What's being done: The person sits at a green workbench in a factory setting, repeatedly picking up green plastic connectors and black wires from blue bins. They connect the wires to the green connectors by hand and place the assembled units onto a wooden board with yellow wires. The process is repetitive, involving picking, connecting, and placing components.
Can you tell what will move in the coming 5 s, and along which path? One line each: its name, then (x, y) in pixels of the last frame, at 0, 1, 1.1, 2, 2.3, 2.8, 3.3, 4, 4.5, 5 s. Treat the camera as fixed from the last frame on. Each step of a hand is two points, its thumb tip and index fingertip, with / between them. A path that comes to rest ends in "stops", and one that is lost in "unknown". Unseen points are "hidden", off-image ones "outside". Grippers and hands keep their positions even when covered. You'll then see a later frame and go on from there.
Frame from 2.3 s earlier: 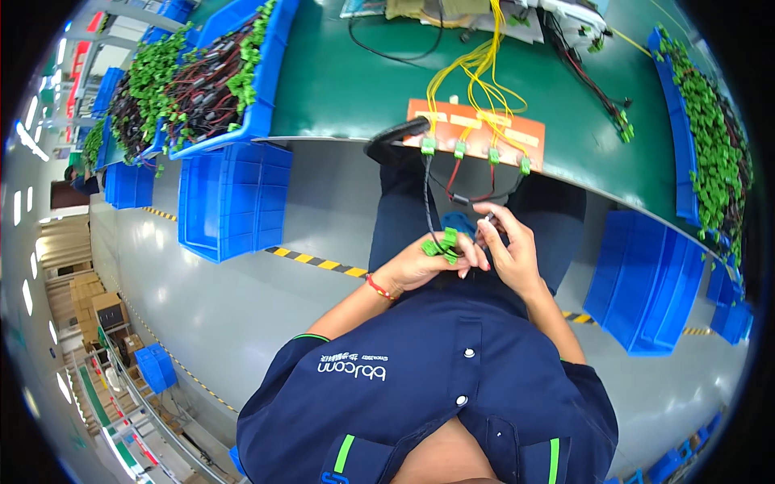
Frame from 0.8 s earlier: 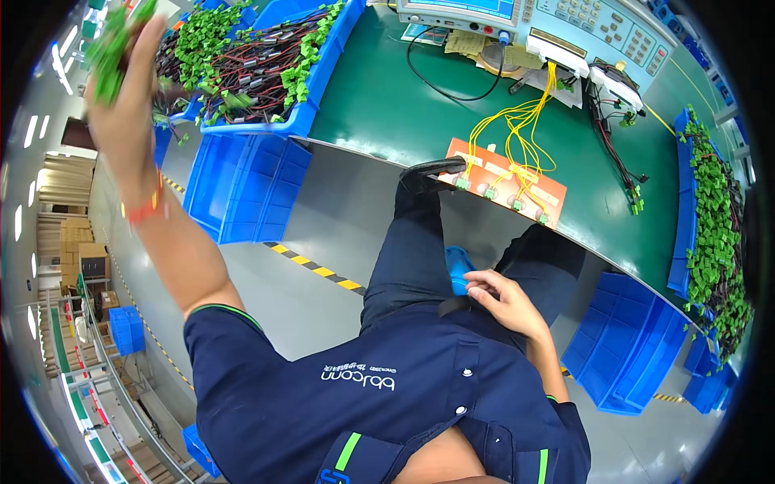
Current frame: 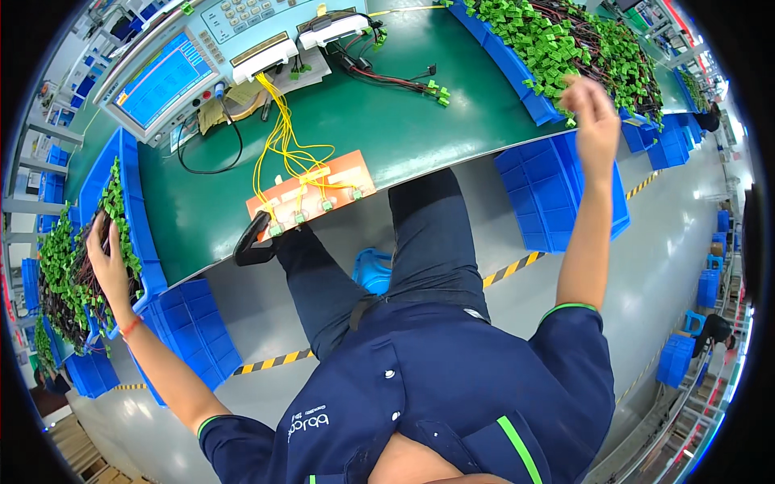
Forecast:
red and black wire harness with green connectors: hidden hidden outside (515, 118) (448, 224) (351, 279) (338, 270) (320, 250) (311, 262) (318, 252)
left hand: (112, 226)/(103, 213) (149, 273)/(145, 266) (147, 268)/(143, 263) (172, 289)/(156, 282) (355, 263)/(366, 247) (316, 237)/(338, 228) (305, 233)/(322, 238) (321, 256)/(324, 240) (283, 243)/(301, 240) (311, 248)/(315, 232)
right hand: (576, 86)/(566, 77) outside outside unknown

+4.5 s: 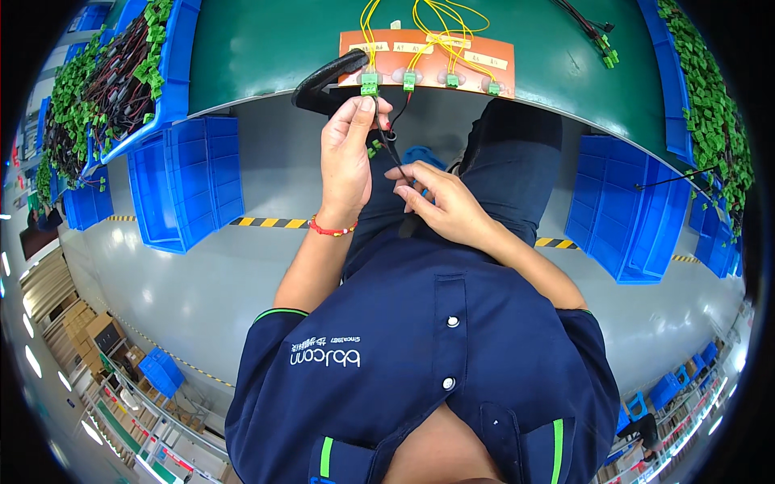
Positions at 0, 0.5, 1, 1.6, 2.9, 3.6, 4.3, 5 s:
red and black wire harness with green connectors: (387, 137) (394, 130) (408, 163) (414, 160) (432, 133) (414, 127) (416, 132) (418, 141)
left hand: (366, 100)/(389, 106) (393, 121)/(401, 106) (394, 150)/(398, 143) (392, 135)/(395, 128) (465, 166)/(473, 139) (384, 132)/(389, 145) (396, 137)/(413, 154) (381, 100)/(407, 100)
right hand: (402, 191)/(394, 178) (425, 145)/(396, 166) (477, 135)/(446, 133) (450, 107)/(420, 136) (483, 130)/(467, 117) (483, 109)/(465, 108) (439, 183)/(430, 169) (515, 169)/(492, 164)

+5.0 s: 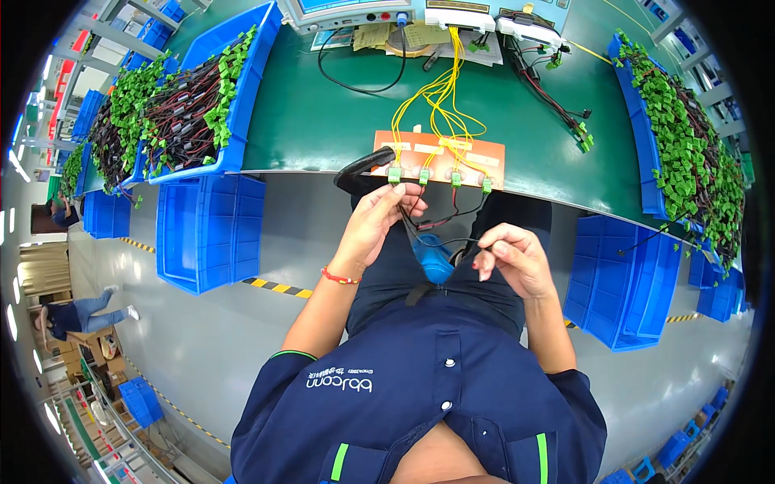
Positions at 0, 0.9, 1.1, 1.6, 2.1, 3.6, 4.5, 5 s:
red and black wire harness with green connectors: (426, 224) (417, 269) (407, 257) (383, 240) (388, 236) (425, 227) (418, 241) (408, 241)
left hand: (401, 189)/(420, 191) (391, 224)/(411, 241) (372, 206)/(402, 225) (364, 203)/(399, 220) (384, 201)/(412, 221) (426, 201)/(446, 222) (420, 215)/(440, 236) (410, 216)/(430, 235)
right hand: (500, 245)/(483, 242) (536, 261)/(528, 247) (683, 192)/(675, 182) (692, 202)/(695, 189) (694, 197)/(698, 189) (704, 183)/(693, 153) (697, 182)/(690, 174) (692, 187)/(690, 175)

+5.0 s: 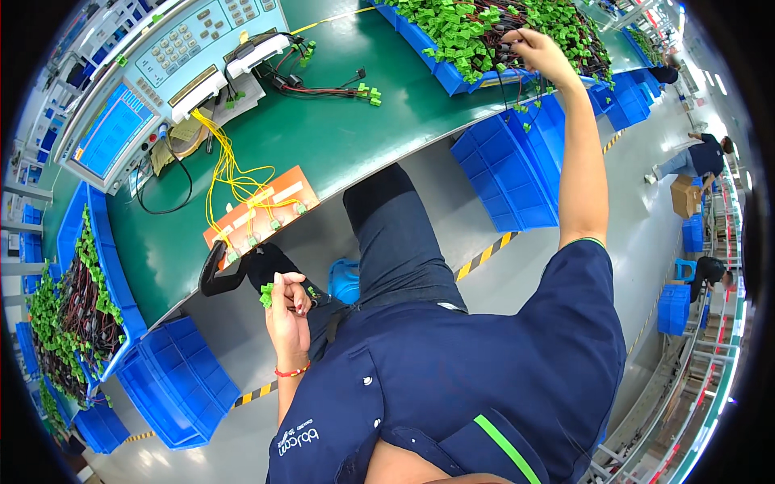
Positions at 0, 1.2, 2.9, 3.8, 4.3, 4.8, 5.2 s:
bunch of wire harnesses with green connectors: hidden hidden hidden (575, 29) (524, 45) (622, 29) (621, 39)
right hand: (511, 45)/(503, 38) (529, 7)/(525, 25) (548, 14)/(549, 11) (564, 22)/(555, 13) (510, 46)/(501, 31) (622, 10)/outside (632, 19)/(628, 14)

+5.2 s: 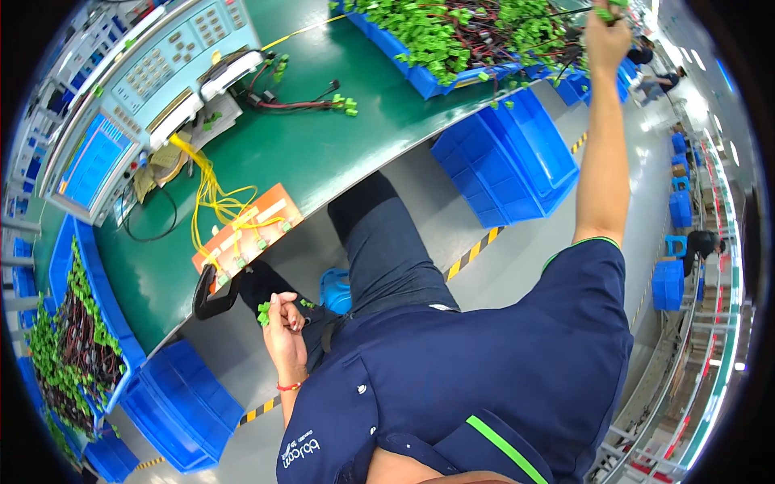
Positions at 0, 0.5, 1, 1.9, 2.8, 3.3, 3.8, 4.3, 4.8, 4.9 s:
red and black wire harness with green connectors: (281, 311) (277, 304) (273, 333) (232, 332) (232, 350) (240, 309) (250, 292) (300, 296) (234, 322) (235, 315)
bunch of wire harnesses with green connectors: (596, 27) (390, 211) (301, 299) (356, 253) (347, 263) (309, 275) (333, 260) (328, 255) (374, 223) (374, 226)
red and black wire harness with green connectors: hidden hidden hidden (310, 293) (300, 330) (279, 307) (291, 288) (271, 286) (277, 318) (270, 309)
left hand: (271, 297)/(293, 297) (272, 281)/(292, 267) (294, 299)/(283, 275) (230, 317)/(252, 306) (237, 338)/(266, 333) (241, 283)/(259, 271) (251, 267)/(268, 259) (317, 273)/(312, 251) (233, 297)/(249, 297) (242, 287)/(252, 285)
right hand: (606, 6)/(601, 0) (368, 195)/(360, 188) (298, 309)/(286, 285) (339, 264)/(346, 258) (354, 268)/(344, 259) (298, 279)/(293, 275) (322, 264)/(319, 256) (318, 268)/(313, 262) (366, 200)/(362, 196) (363, 212)/(360, 206)

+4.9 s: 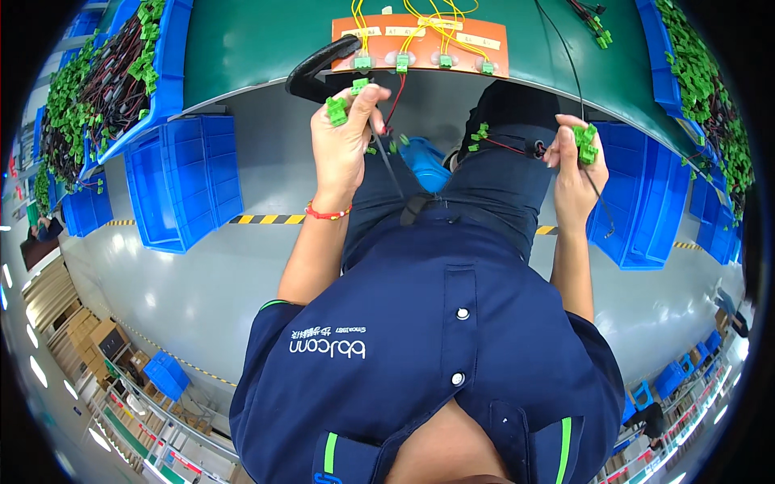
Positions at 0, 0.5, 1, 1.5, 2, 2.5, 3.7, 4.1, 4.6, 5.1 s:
red and black wire harness with green connectors: (337, 113) (337, 94) (330, 118) (392, 138) (381, 145) (403, 148) (408, 115) (413, 106) (406, 96) (351, 157)
bunch of wire harnesses with green connectors: (557, 148) (575, 170) (550, 210) (504, 179) (504, 152) (478, 141) (501, 137) stops
red and black wire harness with green connectors: (385, 133) (379, 122) (375, 111) (412, 126) (414, 128) (391, 107) (444, 106) (446, 106) (445, 110) (410, 120)
left hand: (373, 88)/(383, 94) (376, 70)/(384, 79) (360, 94)/(368, 86) (425, 131)/(438, 127) (406, 138)/(418, 129) (441, 128)/(436, 90) (442, 93)/(456, 90) (447, 87)/(457, 87) (447, 80)/(456, 79) (373, 136)/(375, 119)
right hand: (562, 127)/(559, 118) (604, 167)/(597, 145) (544, 206)/(551, 190) (502, 137)/(478, 140) (508, 110)/(488, 107) (448, 131)/(444, 131) (487, 100)/(473, 95) (485, 101)/(465, 108) (484, 89)/(468, 101) (490, 91)/(469, 106)

